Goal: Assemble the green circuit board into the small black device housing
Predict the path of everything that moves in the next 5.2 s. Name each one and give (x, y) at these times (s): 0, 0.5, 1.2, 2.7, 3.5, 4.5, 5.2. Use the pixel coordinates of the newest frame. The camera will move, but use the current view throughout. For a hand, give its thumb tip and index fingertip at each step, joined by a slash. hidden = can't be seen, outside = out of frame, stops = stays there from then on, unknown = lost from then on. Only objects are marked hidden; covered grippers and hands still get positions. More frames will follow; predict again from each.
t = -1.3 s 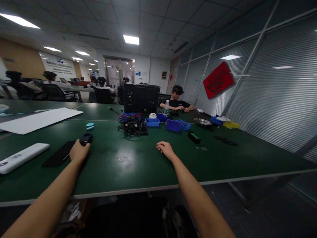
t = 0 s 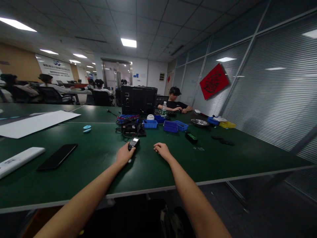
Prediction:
small black device housing: (133, 145) (151, 145) (170, 141) (155, 150) stops
left hand: (134, 148)/(130, 143) (152, 155)/(149, 143) (149, 152)/(148, 143) (150, 151)/(149, 142) (150, 152)/(150, 145) (151, 152)/(150, 145) (150, 152)/(149, 143)
right hand: (156, 147)/(153, 147) (151, 146)/(154, 141) (169, 144)/(173, 142) (158, 145)/(158, 149) (174, 140)/(177, 141) (168, 142)/(174, 141) (169, 140)/(171, 139)

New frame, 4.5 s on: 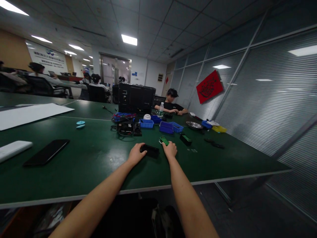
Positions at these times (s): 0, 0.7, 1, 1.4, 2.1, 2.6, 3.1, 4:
small black device housing: (150, 151) (150, 150) (152, 150) (152, 150) (151, 150) (157, 147) stops
green circuit board: (164, 141) (163, 139) (155, 140) (154, 142) (152, 147) (158, 144) hidden hidden
right hand: (163, 142)/(169, 142) (165, 141)/(167, 139) (159, 141)/(159, 139) (156, 145)/(156, 142) (154, 149)/(155, 142) (158, 145)/(162, 145) (160, 149)/(163, 142) (161, 144)/(160, 142)

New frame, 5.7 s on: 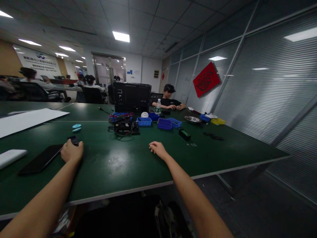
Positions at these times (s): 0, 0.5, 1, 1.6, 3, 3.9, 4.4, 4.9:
small black device housing: (74, 141) (111, 142) (140, 143) (150, 140) (169, 130) (152, 144) (149, 148) (149, 148)
left hand: (81, 141)/(71, 140) (112, 146)/(109, 140) (144, 147)/(139, 139) (140, 148)/(138, 137) (138, 146)/(138, 139) (140, 145)/(140, 141) (147, 149)/(144, 140) (145, 149)/(144, 141)
right hand: (150, 146)/(149, 146) (152, 143)/(150, 143) (150, 141)/(149, 144) (152, 144)/(154, 137) (169, 133)/(172, 132) (155, 145)/(155, 139) (165, 136)/(165, 137) (168, 139)/(169, 139)

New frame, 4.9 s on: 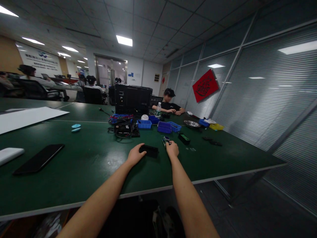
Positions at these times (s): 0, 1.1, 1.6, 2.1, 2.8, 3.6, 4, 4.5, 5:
small black device housing: (149, 151) (149, 151) (149, 151) (149, 151) (149, 152) (149, 151) (149, 151) (148, 151) (164, 142)
green circuit board: (167, 141) (166, 141) (167, 142) (161, 143) (151, 144) (149, 148) (149, 148) (148, 149) hidden

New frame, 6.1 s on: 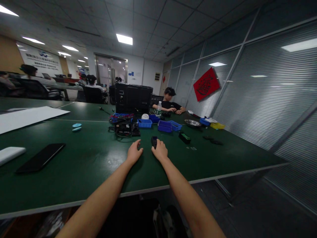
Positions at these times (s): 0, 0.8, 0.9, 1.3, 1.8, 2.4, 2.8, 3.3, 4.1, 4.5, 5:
small black device housing: (155, 142) (143, 144) (143, 144) (133, 143) (77, 141) (71, 141) (101, 141) (138, 143) (160, 141) stops
left hand: (142, 149)/(140, 140) (147, 150)/(146, 144) (145, 149)/(145, 144) (130, 148)/(131, 143) (84, 144)/(74, 140) (79, 145)/(67, 144) (104, 145)/(99, 142) (140, 150)/(135, 142) (139, 149)/(137, 139) stops
right hand: (153, 147)/(157, 139) (154, 140)/(152, 144) (154, 140)/(152, 144) (153, 143)/(152, 145) (152, 144)/(151, 145) (152, 144)/(151, 145) (152, 144)/(151, 145) (152, 143)/(151, 145) (158, 144)/(162, 142) (158, 143)/(165, 140) (158, 144)/(163, 142)

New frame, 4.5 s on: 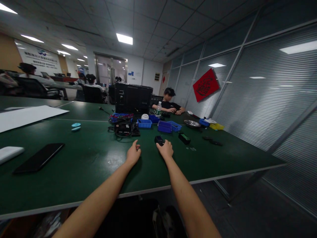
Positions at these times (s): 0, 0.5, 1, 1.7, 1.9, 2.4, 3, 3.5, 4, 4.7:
small black device housing: (159, 141) (159, 141) (164, 135) (148, 147) (148, 147) (147, 147) (151, 147) stops
left hand: (139, 149)/(137, 140) (139, 150)/(138, 141) (139, 150)/(139, 141) (139, 150)/(141, 143) (140, 150)/(141, 144) (142, 149)/(143, 142) (146, 154)/(149, 146) (150, 158)/(154, 147) stops
right hand: (158, 143)/(165, 140) (158, 144)/(163, 143) (162, 139)/(167, 136) (156, 142)/(154, 148) (153, 142)/(154, 147) (153, 146)/(153, 146) (163, 145)/(163, 141) (165, 143)/(165, 142) (167, 142)/(168, 142) (168, 141)/(170, 141)

